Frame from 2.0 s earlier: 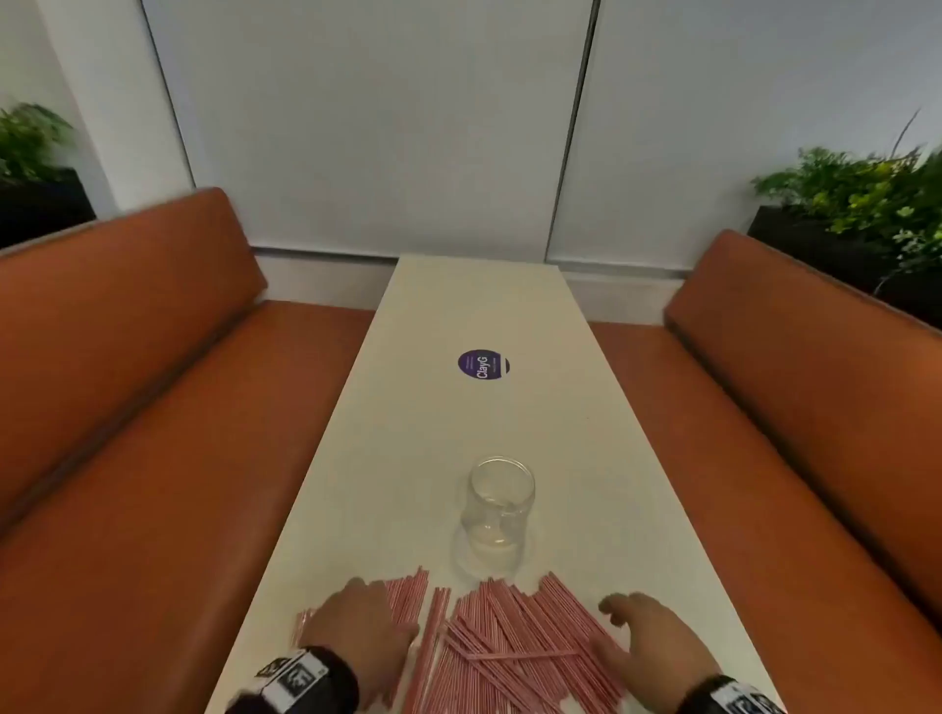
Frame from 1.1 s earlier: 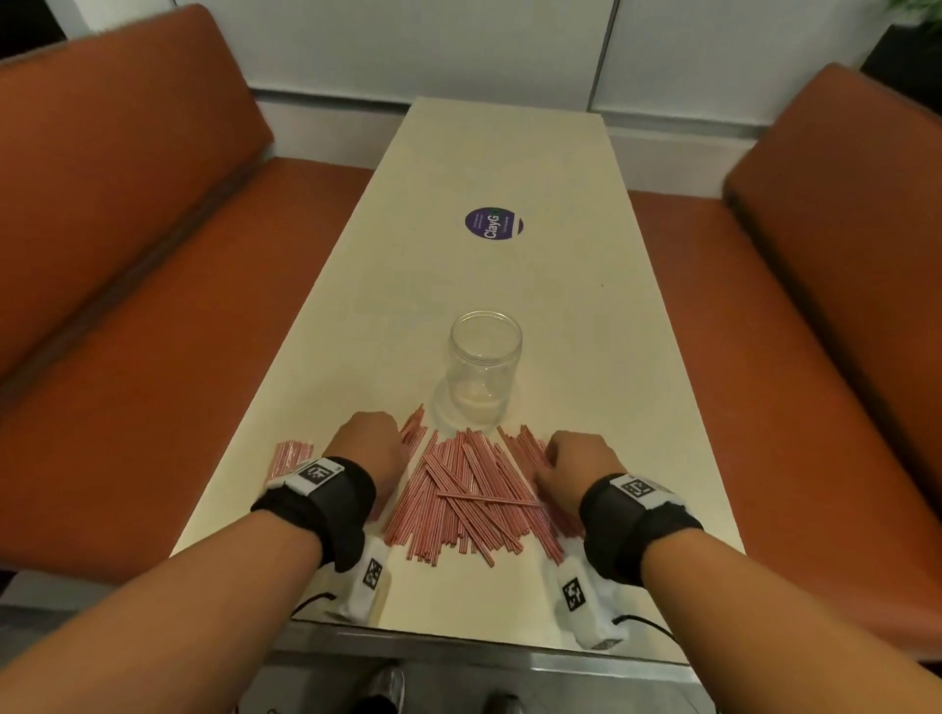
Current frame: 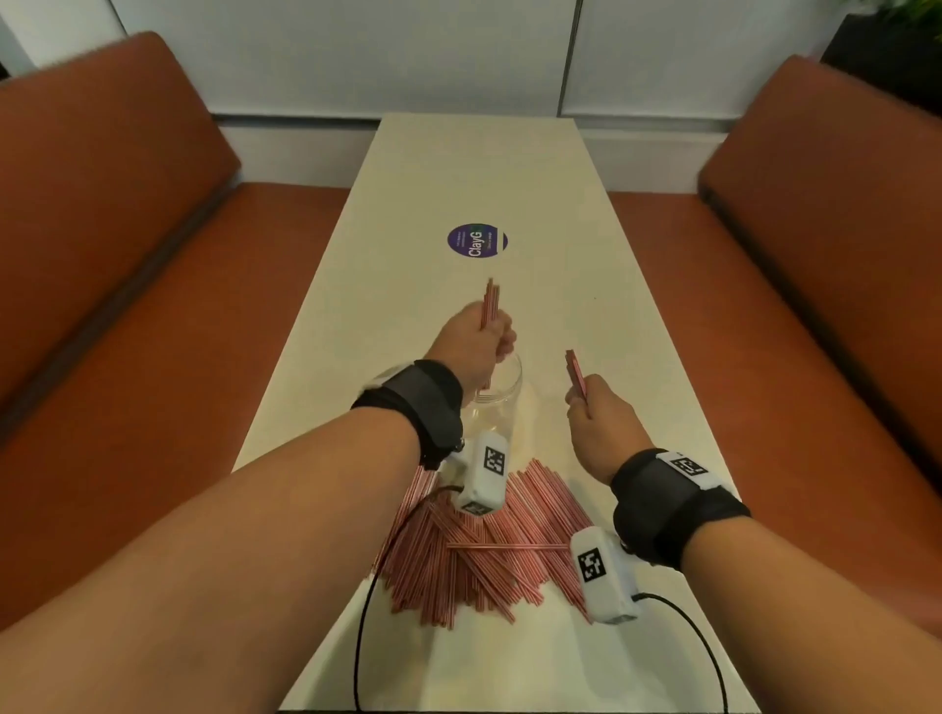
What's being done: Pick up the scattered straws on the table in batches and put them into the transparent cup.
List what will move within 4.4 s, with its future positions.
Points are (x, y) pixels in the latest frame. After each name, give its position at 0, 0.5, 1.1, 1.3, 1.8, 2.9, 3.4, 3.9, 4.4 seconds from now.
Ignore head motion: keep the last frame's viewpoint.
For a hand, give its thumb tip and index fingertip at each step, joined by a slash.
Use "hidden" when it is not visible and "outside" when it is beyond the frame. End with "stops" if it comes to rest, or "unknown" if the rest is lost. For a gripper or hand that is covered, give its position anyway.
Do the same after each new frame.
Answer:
bunch of red straws: (489, 324) (485, 376) hidden hidden hidden hidden hidden hidden hidden
bunch of red straws: (580, 389) (571, 347) (482, 369) hidden hidden hidden hidden hidden hidden
bunch of red straws: hidden hidden hidden hidden hidden (410, 501) (410, 470) (395, 403) (488, 330)
bunch of red straws: hidden hidden hidden hidden hidden (500, 507) (541, 465) (549, 444) (572, 409)
left hand: (497, 321)/(513, 325) (498, 401)/(449, 331) (498, 404)/(458, 346) (484, 409)/(442, 340) (404, 508)/(379, 505) (414, 501)/(400, 515) (394, 491)/(400, 486) (401, 413)/(415, 415) (492, 322)/(508, 318)
right hand: (576, 392)/(569, 398) (559, 333)/(545, 341) (487, 321)/(471, 316) (500, 284)/(497, 274) (466, 604)/(494, 546) (508, 499)/(512, 502) (542, 488)/(540, 489) (538, 446)/(534, 461) (556, 375)/(548, 408)

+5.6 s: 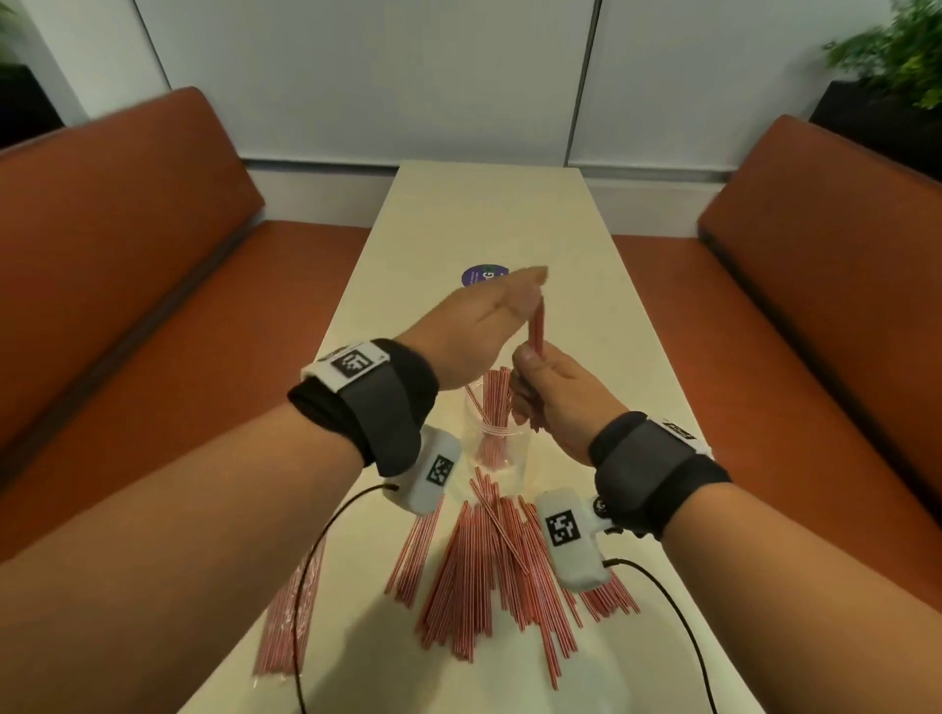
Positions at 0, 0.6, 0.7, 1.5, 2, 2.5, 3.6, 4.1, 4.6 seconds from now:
bunch of red straws: (536, 362) (506, 387) (496, 404) hidden hidden hidden hidden hidden hidden
bunch of red straws: hidden hidden hidden hidden (445, 543) (444, 522) (499, 319) hidden hidden
bunch of red straws: hidden hidden hidden hidden (549, 544) (548, 532) (597, 440) (605, 434) (532, 344)
left hand: (532, 285)/(545, 272) (500, 438)/(481, 399) (499, 436)/(487, 398) (503, 563)/(445, 559) (445, 535)/(436, 550) (434, 530)/(433, 543) (510, 327)/(520, 322) (513, 333)/(474, 306) (513, 445)/(483, 395)
right hand: (520, 343)/(524, 376) (497, 355)/(490, 372) (499, 356)/(489, 368) (512, 584)/(563, 528) (545, 541)/(555, 536) (555, 537)/(561, 534) (587, 421)/(572, 428) (593, 411)/(581, 429) (519, 340)/(505, 343)

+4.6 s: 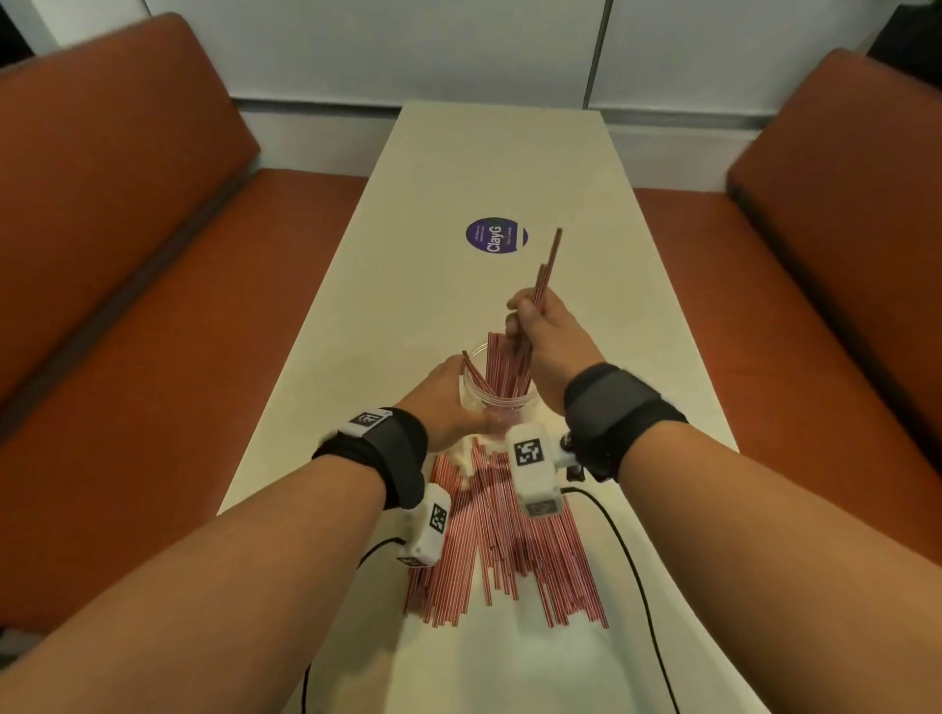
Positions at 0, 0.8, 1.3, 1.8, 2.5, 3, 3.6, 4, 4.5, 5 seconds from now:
bunch of red straws: hidden hidden (438, 521) (430, 496) (435, 426) (513, 315) hidden hidden hidden hidden
bunch of red straws: hidden hidden (545, 514) (563, 491) (603, 445) (612, 395) (625, 392) (585, 326) (523, 323) hidden
left hand: (514, 418)/(483, 362) (473, 509)/(420, 523) (428, 517)/(424, 536) (419, 505)/(419, 520) (443, 424)/(455, 427) (525, 303)/(539, 311) (535, 360)/(476, 289) (535, 422)/(494, 352) (535, 411)/(498, 348) (510, 418)/(452, 358)
right hand: (523, 302)/(507, 306) (542, 498)/(572, 490) (544, 512)/(556, 512) (562, 507)/(570, 512) (583, 426)/(575, 453) (599, 363)/(586, 402) (611, 356)/(595, 394) (566, 305)/(567, 335) (510, 302)/(501, 316) (562, 287)/(558, 294)

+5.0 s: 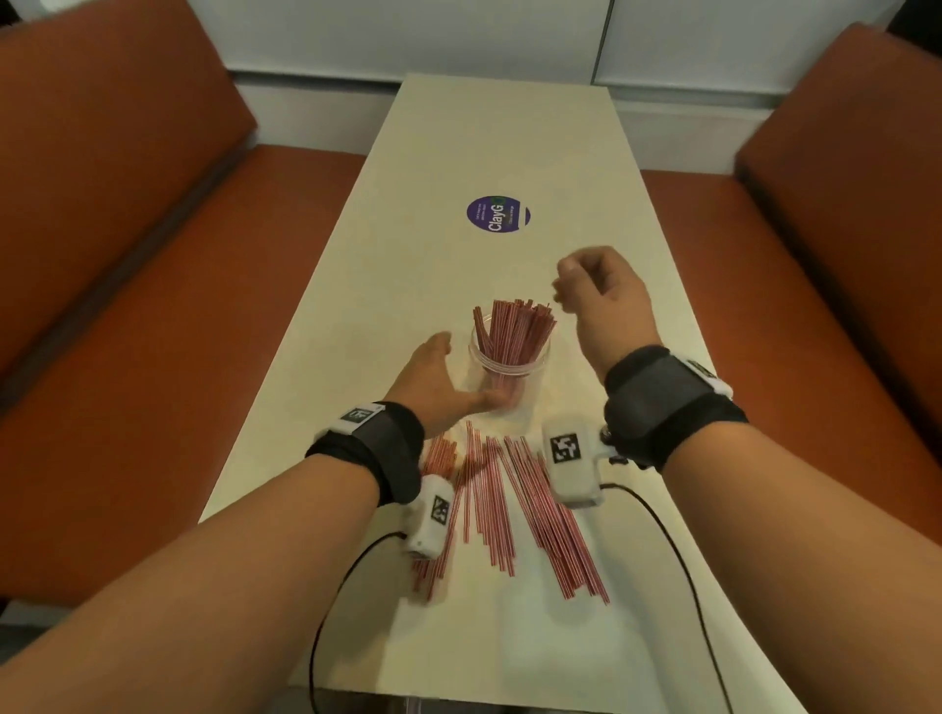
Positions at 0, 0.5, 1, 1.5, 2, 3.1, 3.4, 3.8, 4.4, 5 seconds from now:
bunch of red straws: hidden hidden (455, 473) (427, 392) (526, 283) hidden hidden hidden hidden hidden
bunch of red straws: hidden hidden (542, 493) (585, 437) (608, 406) (507, 331) hidden hidden hidden hidden
bunch of red straws: hidden hidden hidden hidden hidden hidden hidden hidden (447, 462) (413, 420)
bunch of red straws: hidden hidden hidden hidden hidden hidden hidden hidden (559, 470) (592, 437)
left hand: (508, 396)/(451, 336) (507, 493)/(461, 495) (442, 480)/(440, 486) (431, 384)/(439, 393) (529, 285)/(549, 280) (520, 379)/(496, 325) (498, 387)/(453, 335) (519, 503)/(467, 481) (438, 473)/(435, 467) (418, 404)/(428, 415)
right hand: (563, 262)/(559, 269) (502, 512)/(552, 492) (542, 486)/(553, 490) (577, 466)/(582, 451) (600, 408)/(593, 415) (509, 288)/(494, 282) (549, 280)/(556, 275) (519, 485)/(555, 477) (567, 490)/(569, 482) (578, 434)/(575, 439)

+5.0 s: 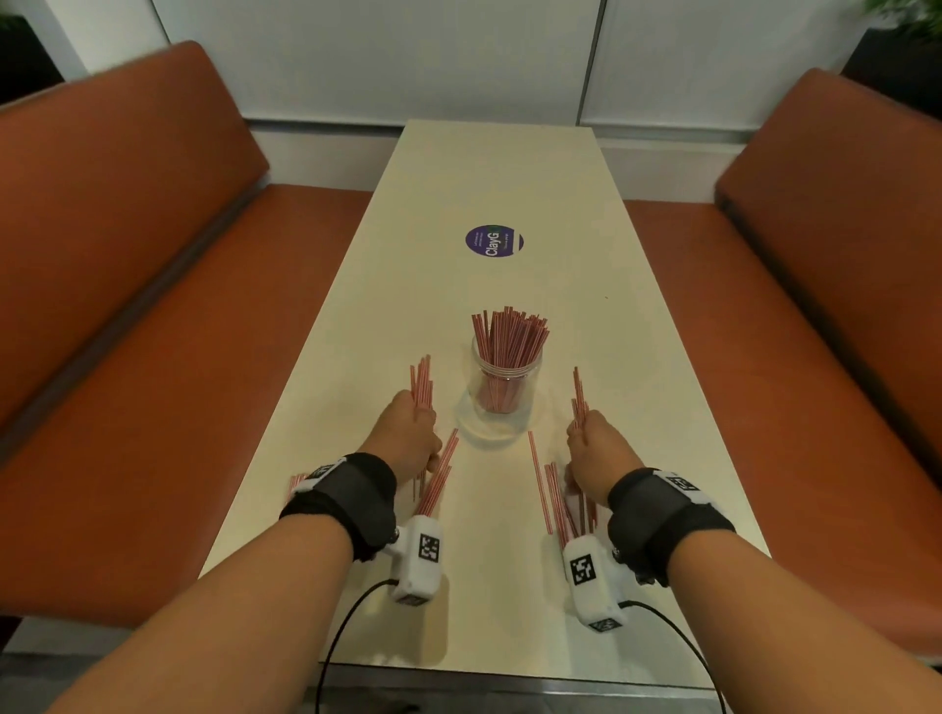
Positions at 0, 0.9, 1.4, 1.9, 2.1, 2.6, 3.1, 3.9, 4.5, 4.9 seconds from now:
bunch of red straws: (421, 420) (486, 254) hidden hidden hidden hidden hidden hidden hidden hidden
bunch of red straws: (583, 434) (591, 393) (596, 397) (538, 266) (518, 299) hidden hidden hidden hidden hidden
few red straws: hidden (424, 495) (424, 495) (424, 495) (424, 495) (424, 495) (424, 495) (448, 464) (451, 460) (457, 462)
few red straws: hidden (559, 512) (559, 512) (559, 512) (559, 512) (559, 512) (559, 512) (543, 478) (533, 473) (545, 465)
left hand: (426, 405)/(434, 415) (496, 253)/(512, 256) (529, 280)/(535, 273) (521, 374)/(499, 328) (519, 373)/(495, 328) (519, 377)/(512, 329) (521, 373)/(496, 315) (431, 473)/(430, 478) (434, 465)/(433, 469) (438, 470)/(440, 471)
right hand: (570, 432)/(569, 437) (578, 369)/(567, 388) (586, 370)/(575, 390) (521, 270)/(510, 272) (504, 305)/(492, 302) (471, 331)/(490, 289) (497, 316)/(489, 296) (550, 493)/(557, 493) (554, 484)/(552, 491) (557, 483)/(560, 482)

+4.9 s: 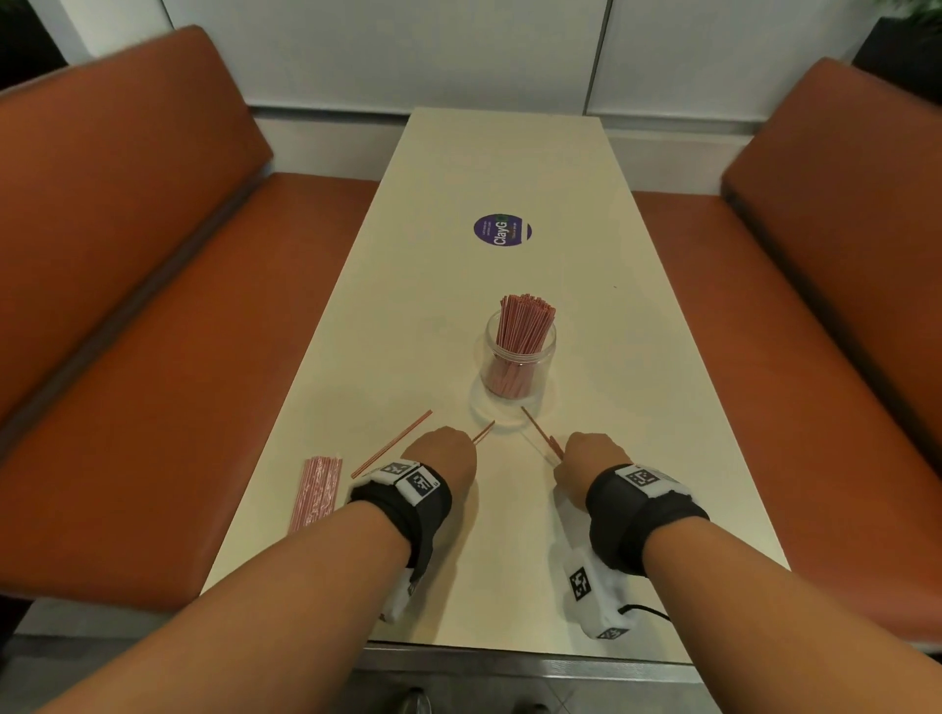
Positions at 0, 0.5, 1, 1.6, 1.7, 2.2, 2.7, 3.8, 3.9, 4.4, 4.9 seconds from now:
few red straws: (473, 445) (479, 435) (496, 349) (530, 328) hidden hidden hidden hidden hidden hidden hidden
few red straws: (558, 449) (570, 441) (588, 413) (599, 375) (598, 359) (521, 306) hidden hidden hidden hidden hidden
single red straw: (391, 443) (391, 443) (391, 443) (391, 443) (391, 443) (391, 443) (391, 443) (514, 280) hidden hidden hidden
left hand: (450, 455)/(452, 456) (455, 441)/(453, 447) (497, 343)/(493, 361) (519, 303)/(515, 303) (520, 308)/(494, 283) (530, 367)/(515, 309) (465, 379)/(448, 338) (515, 276)/(520, 274) (506, 289)/(497, 285) (514, 334)/(508, 339) (559, 318)/(561, 295)
right hand: (568, 467)/(571, 468) (575, 454)/(578, 453) (586, 422)/(587, 424) (598, 378)/(594, 381) (593, 361)/(589, 365) (524, 301)/(520, 302) (488, 353)/(536, 318) (494, 358)/(536, 320) (495, 357)/(537, 319) (508, 355)/(543, 321) (500, 364)/(534, 324)

